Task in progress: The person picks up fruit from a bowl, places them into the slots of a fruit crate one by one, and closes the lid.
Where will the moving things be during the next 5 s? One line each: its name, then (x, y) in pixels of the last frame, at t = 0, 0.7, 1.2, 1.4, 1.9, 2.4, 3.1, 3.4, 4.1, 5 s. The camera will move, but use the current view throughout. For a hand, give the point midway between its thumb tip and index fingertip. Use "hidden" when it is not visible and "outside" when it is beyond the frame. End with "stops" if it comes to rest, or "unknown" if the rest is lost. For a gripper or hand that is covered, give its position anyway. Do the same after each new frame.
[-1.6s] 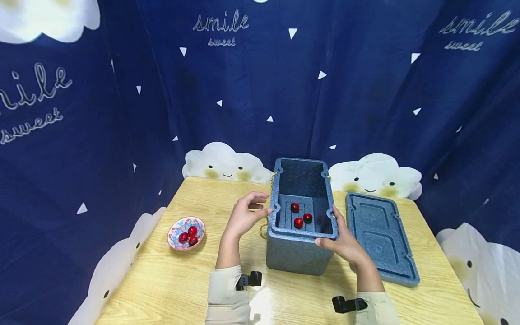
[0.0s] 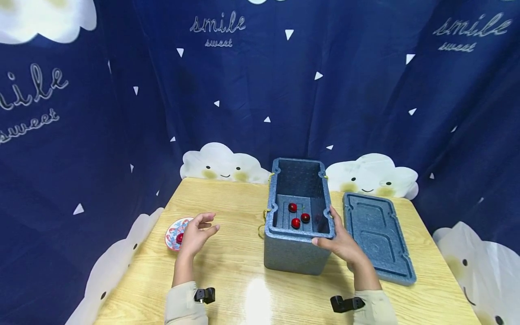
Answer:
dark red cherry: (191, 231) (191, 231) (191, 231) (191, 231) (191, 231) (195, 231) (196, 231) (194, 228) (198, 218) (222, 206)
left hand: (219, 221) (195, 225) (188, 229) (190, 230) (193, 229) (197, 229) (197, 231) (197, 227) (201, 219) (225, 208)

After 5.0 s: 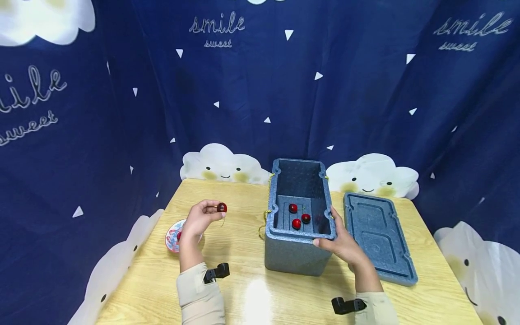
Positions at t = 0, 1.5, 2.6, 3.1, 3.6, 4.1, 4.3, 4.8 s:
dark red cherry: (222, 208) (264, 188) (298, 182) (303, 193) (305, 195) hidden hidden hidden
left hand: (225, 209) (266, 190) (301, 183) (306, 193) (307, 196) (299, 190) (297, 191) (287, 196)

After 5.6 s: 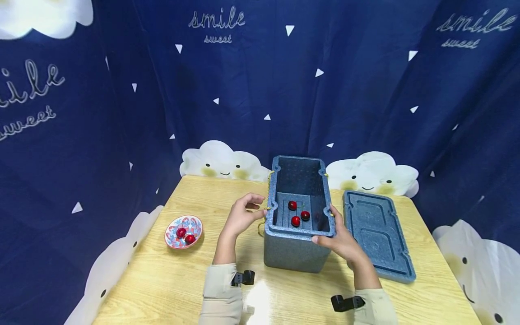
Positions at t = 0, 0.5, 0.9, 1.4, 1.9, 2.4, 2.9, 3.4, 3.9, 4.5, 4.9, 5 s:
red cherry: (190, 238) (190, 238) (190, 238) (190, 238) (190, 238) (190, 238) (190, 238) (194, 233) (194, 228) (193, 227) (197, 225) (198, 225)
left hand: (267, 205) (241, 213) (227, 220) (211, 228) (195, 231) (189, 233) (194, 233) (196, 231) (198, 229) (198, 228) (201, 226) (202, 225)

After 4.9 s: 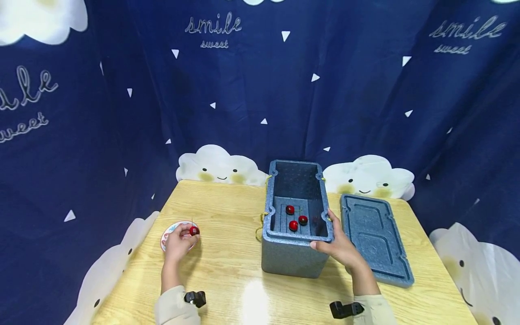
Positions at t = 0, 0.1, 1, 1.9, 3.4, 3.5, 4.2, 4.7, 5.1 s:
red cherry: (194, 231) (195, 230) (212, 230) (240, 213) (272, 189) (274, 189) (289, 186) (293, 188) (294, 214)
left hand: (198, 231) (199, 231) (215, 231) (244, 215) (275, 191) (278, 190) (291, 188) (296, 189) (296, 189)

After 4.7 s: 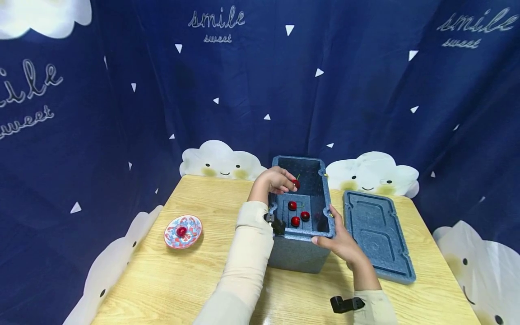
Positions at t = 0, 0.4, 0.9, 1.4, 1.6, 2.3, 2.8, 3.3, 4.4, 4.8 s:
red cherry: (294, 184) (294, 211) stops
left hand: (298, 186) (297, 185) (291, 191) (283, 200) (278, 203) (265, 219) (255, 227) (249, 229) (207, 231) (191, 231)

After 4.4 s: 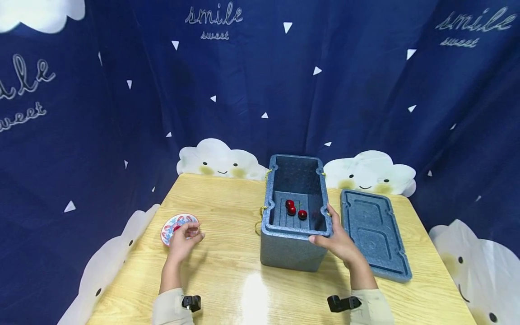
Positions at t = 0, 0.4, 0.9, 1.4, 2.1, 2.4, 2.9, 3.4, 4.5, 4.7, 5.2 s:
red cherry: (176, 228) (176, 228) (176, 228) (180, 228) (188, 226) (189, 226) (189, 224) (190, 223) (218, 208) (224, 205) (239, 195)
left hand: (204, 230) (188, 230) (183, 225) (186, 224) (192, 228) (193, 227) (193, 225) (194, 223) (223, 209) (229, 206) (244, 196)

